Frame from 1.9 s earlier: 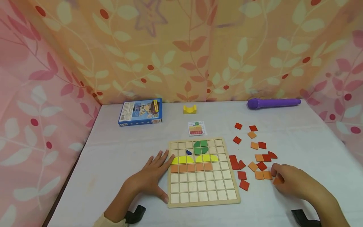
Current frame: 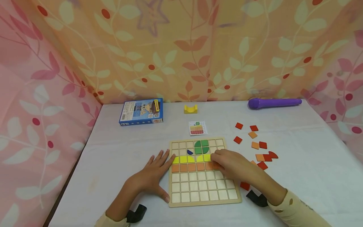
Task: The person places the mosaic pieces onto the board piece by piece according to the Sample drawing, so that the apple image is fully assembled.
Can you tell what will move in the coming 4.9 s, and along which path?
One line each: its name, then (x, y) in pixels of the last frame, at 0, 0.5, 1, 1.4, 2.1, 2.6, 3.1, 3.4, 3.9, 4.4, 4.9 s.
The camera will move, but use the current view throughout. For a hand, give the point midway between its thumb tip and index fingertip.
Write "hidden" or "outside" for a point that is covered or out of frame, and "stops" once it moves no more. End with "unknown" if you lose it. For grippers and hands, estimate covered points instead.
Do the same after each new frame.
orange square tile: (256, 173) (256, 173) (256, 173) (248, 171) (225, 174) (197, 176) (177, 176) stops
right hand: (214, 168) (240, 163) (250, 178) (248, 175) (225, 177) (198, 179) (178, 178) (176, 179) (174, 178) (202, 179) (257, 182)

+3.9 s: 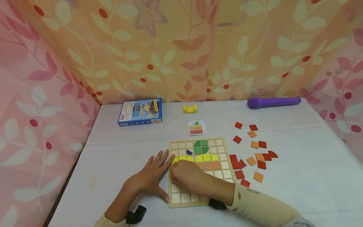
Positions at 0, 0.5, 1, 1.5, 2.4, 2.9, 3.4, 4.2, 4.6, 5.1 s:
orange square tile: (258, 177) (258, 177) (258, 177) (257, 174) (234, 172) (212, 176) (191, 178) (184, 176) stops
right hand: (174, 179) (201, 179) (257, 181) (258, 178) (235, 171) (212, 174) (190, 177) (184, 178) (204, 171) (249, 163)

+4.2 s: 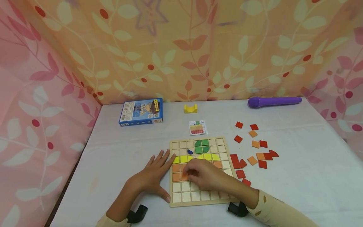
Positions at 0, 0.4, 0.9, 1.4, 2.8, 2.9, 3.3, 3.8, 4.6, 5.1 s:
orange square tile: (252, 161) (252, 161) (253, 161) (254, 162) (234, 172) (230, 174) (208, 180) (193, 178) stops
right hand: (185, 178) (205, 170) (250, 163) (251, 164) (232, 175) (228, 176) (206, 183) (192, 181) (228, 165) (261, 159)

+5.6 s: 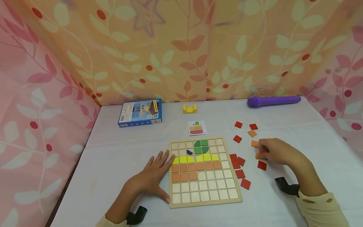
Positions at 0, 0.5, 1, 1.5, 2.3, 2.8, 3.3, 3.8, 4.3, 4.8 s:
orange square tile: (260, 156) (254, 159) (224, 170) (201, 175) stops
orange square tile: (252, 133) (252, 133) (252, 133) (252, 133) (252, 134) (249, 139) (242, 141) (233, 148) (225, 158) (213, 172)
right hand: (259, 158) (254, 159) (225, 169) (202, 176) (248, 138) (246, 142) (239, 144) (231, 151) (222, 163) (210, 177)

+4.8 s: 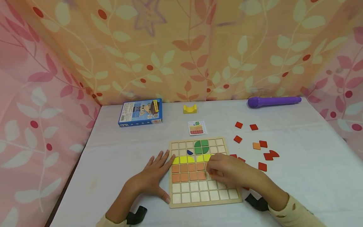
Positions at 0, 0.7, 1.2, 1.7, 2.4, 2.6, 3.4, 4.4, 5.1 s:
orange square tile: (256, 146) (256, 146) (256, 146) (256, 145) (255, 144) (251, 146) (222, 170) (218, 173) (219, 174)
right hand: (210, 177) (209, 178) (212, 174) (249, 147) (254, 150) (250, 151) (220, 174) (218, 178) (216, 178)

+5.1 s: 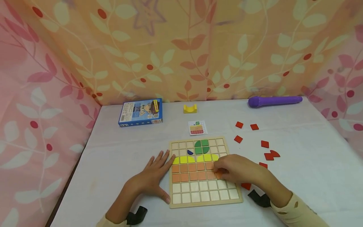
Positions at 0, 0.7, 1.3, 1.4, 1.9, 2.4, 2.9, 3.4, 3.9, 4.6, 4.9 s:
red square tile: (238, 139) (238, 141) (237, 147) (234, 149) (217, 164) (194, 178) (187, 181) (182, 185) (176, 188) stops
red square tile: (239, 125) (239, 125) (239, 125) (239, 125) (239, 125) (239, 125) (239, 125) (239, 125) (239, 125) (237, 134) (236, 138)
right hand: (217, 179) (238, 145) (237, 150) (234, 151) (217, 167) (193, 180) (174, 195) (175, 195) (200, 166) (233, 137) (234, 141)

